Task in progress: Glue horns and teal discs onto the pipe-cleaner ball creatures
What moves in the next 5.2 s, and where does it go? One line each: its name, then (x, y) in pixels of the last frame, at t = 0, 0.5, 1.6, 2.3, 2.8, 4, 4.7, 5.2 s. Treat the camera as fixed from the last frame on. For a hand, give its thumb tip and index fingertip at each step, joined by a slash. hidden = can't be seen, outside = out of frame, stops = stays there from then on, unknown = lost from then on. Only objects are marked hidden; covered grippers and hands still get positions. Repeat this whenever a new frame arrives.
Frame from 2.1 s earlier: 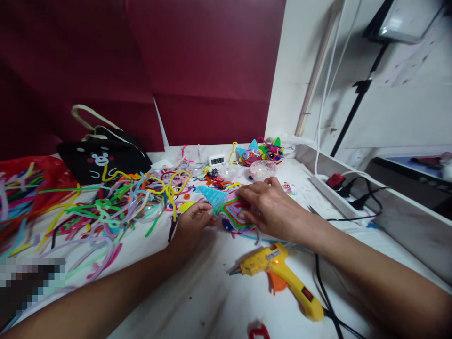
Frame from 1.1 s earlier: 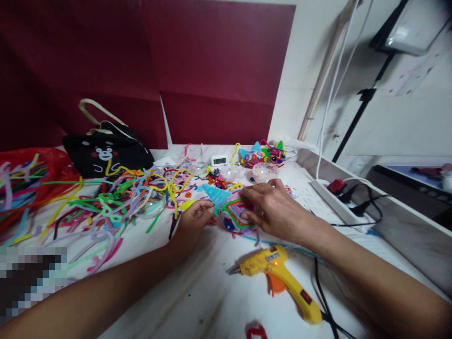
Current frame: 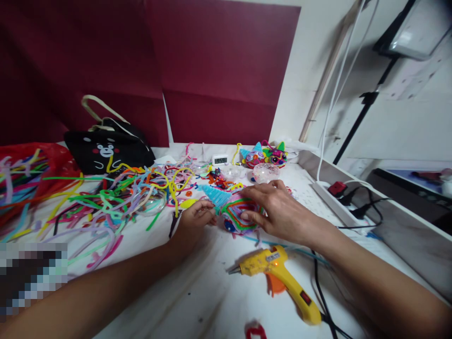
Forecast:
left hand: (217, 210)/(212, 208) (216, 210)/(212, 209) (218, 210)/(214, 208) (218, 208)/(216, 206) (222, 211)/(217, 209) (200, 205)/(196, 200) (192, 201)/(189, 203) (218, 235)/(215, 256)
right hand: (244, 212)/(239, 198) (244, 215)/(241, 200) (246, 207)/(240, 190) (245, 201)/(240, 192) (244, 202)/(239, 192) (289, 199)/(285, 202) (280, 271)/(279, 274) (296, 286)/(310, 300)

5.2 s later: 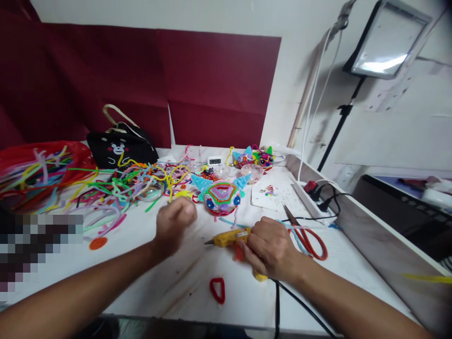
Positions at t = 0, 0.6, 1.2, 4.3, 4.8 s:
dark purple tassel: (169, 209) (169, 209) (169, 209) (169, 209) (172, 218)
left hand: (190, 206)/(187, 220) (216, 307)/(191, 311) (209, 311)/(192, 308) (195, 263)/(213, 260) (170, 210)/(175, 213)
right hand: (243, 244)/(254, 257) (241, 244)/(251, 258) (242, 247)/(254, 263) (229, 274)/(205, 268) (234, 202)/(222, 193)

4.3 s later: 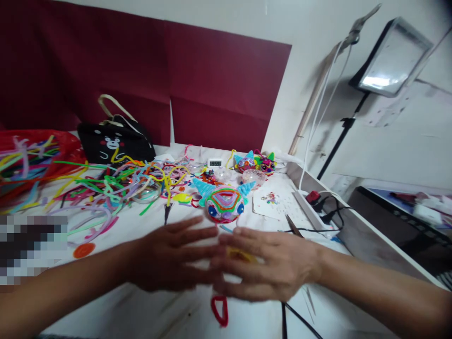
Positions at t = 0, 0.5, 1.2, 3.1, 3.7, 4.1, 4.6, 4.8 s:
dark purple tassel: (167, 213) (164, 223) (180, 252) (249, 261) (200, 293) (183, 294) stops
dark purple tassel: hidden hidden hidden (203, 152) (203, 206) (196, 216) (185, 225) (184, 229)
left hand: (197, 279)/(219, 278) (168, 215)/(173, 218) (175, 253)/(180, 258) (202, 157)/(201, 158) (204, 217)/(202, 215) (199, 228)/(201, 228) (195, 237)/(192, 229) (195, 239)/(196, 224)
right hand: (238, 296)/(212, 291) (243, 213)/(231, 203) (184, 270)/(181, 253) (266, 242)/(273, 275) (205, 269)/(211, 286) (209, 262)/(221, 237) (211, 253)/(209, 263) (217, 252)/(214, 257)

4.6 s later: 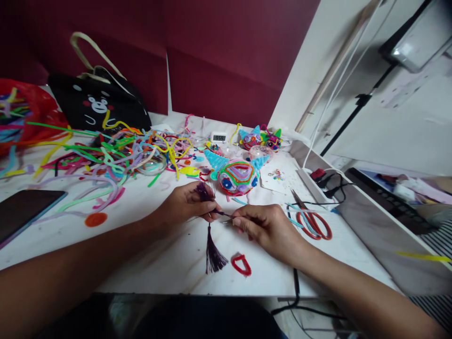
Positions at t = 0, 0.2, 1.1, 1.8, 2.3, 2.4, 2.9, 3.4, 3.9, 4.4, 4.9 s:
yellow hot glue gun: (235, 222) (235, 222) (235, 222) (257, 220) (271, 224) (274, 224) stops
dark purple tassel: (206, 194) (204, 198) (200, 212) (202, 212) (201, 212) (201, 212) (202, 212) (201, 211) (201, 212) (201, 211) (202, 203)
light blue pipe cleaner: (290, 222) (290, 222) (290, 222) (290, 222) (290, 222) (290, 222) (245, 201) (250, 200) (271, 192) (290, 187) (293, 190)
left hand: (219, 205)/(212, 199) (217, 207)/(213, 194) (210, 214)/(213, 212) (208, 212)/(209, 216) (209, 211)/(209, 215) (209, 211)/(209, 215) (209, 210)/(209, 216) (209, 210)/(209, 215) (209, 210)/(209, 215) (208, 209)/(205, 214) (209, 203)/(209, 206)
right hand: (236, 220)/(233, 229) (240, 219)/(236, 224) (286, 218)/(272, 211) (267, 218)/(259, 214) (283, 221)/(274, 219) (288, 219)/(278, 219) (255, 205)/(244, 203) (256, 203)/(257, 204) (283, 196)/(276, 200) (294, 186)/(291, 190) (290, 194)/(280, 193)

